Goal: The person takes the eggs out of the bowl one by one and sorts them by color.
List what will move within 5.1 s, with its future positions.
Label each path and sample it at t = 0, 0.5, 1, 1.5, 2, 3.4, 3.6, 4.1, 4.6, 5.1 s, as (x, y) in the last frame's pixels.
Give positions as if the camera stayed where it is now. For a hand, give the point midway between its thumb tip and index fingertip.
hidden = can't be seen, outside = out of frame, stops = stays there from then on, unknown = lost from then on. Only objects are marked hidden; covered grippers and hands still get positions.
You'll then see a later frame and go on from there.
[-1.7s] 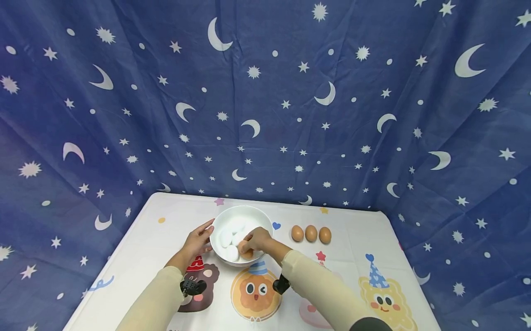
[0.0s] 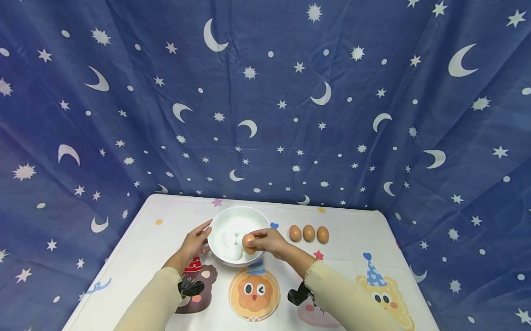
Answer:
brown egg: (250, 243) (256, 242) (269, 240) (293, 235) (315, 227) (336, 234) stops
right hand: (246, 240) (253, 239) (266, 236) (292, 231) (313, 223) (335, 230) (335, 231) (337, 232) (337, 232) (344, 227)

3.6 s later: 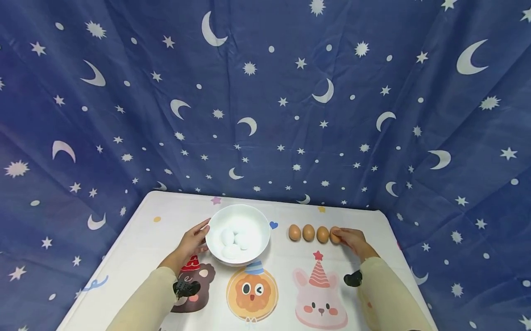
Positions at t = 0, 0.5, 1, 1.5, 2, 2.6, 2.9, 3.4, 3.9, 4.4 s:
right hand: (335, 231) (337, 232) (338, 232) (344, 227) (322, 207) (267, 218) (264, 221) (249, 227) (240, 234) (238, 237)

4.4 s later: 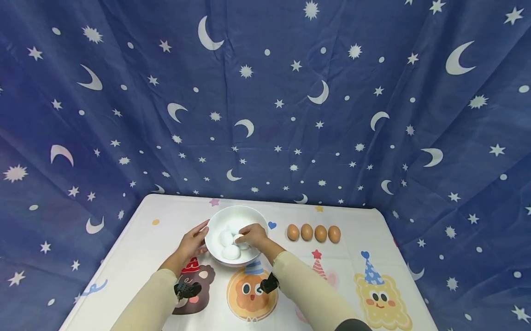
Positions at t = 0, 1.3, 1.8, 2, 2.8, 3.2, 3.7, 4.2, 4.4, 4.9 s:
white egg: (241, 242) (239, 240) (238, 239) (238, 238) (238, 238) (242, 239) (251, 240) (266, 238) (272, 240) (287, 247)
right hand: (237, 237) (236, 239) (235, 237) (235, 236) (236, 234) (239, 236) (249, 236) (264, 233) (272, 235) (286, 242)

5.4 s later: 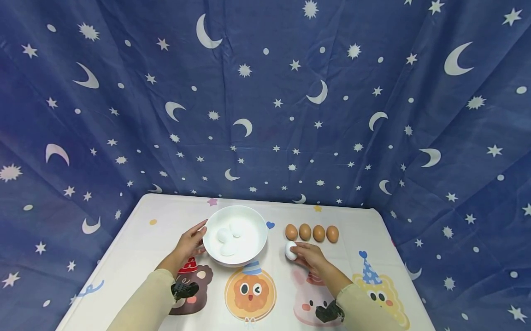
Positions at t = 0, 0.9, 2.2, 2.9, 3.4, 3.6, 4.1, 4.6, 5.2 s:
right hand: (290, 247) (291, 247) (267, 216) (241, 219) (237, 223) stops

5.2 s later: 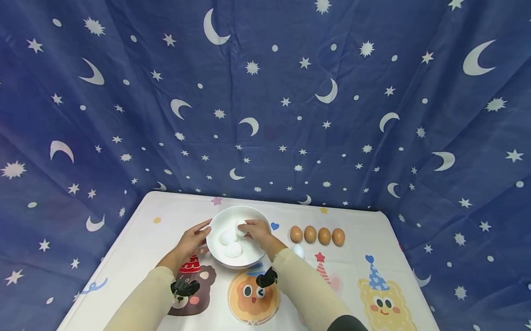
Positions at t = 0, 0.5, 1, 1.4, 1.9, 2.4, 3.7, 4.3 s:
white egg: (241, 229) (243, 229) (257, 231) (277, 234) (304, 239) (317, 248) (314, 254) (315, 254)
right hand: (240, 225) (243, 226) (257, 228) (276, 230) (304, 236) (316, 244) (315, 252) (317, 250)

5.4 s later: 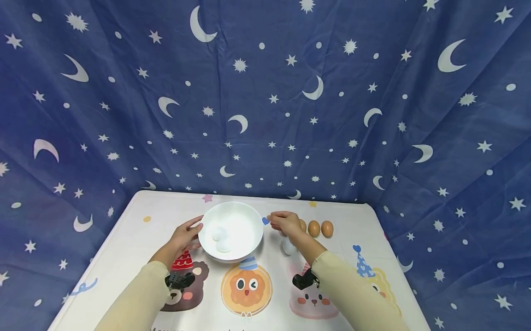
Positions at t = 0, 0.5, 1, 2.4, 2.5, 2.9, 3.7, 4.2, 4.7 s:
white egg: (225, 245) (225, 245) (225, 245) (223, 246) (223, 246) (222, 246) (223, 243) (227, 240) (235, 238)
right hand: (269, 215) (239, 225) (226, 238) (219, 246) (220, 246) (220, 246) (220, 243) (226, 239) (234, 236)

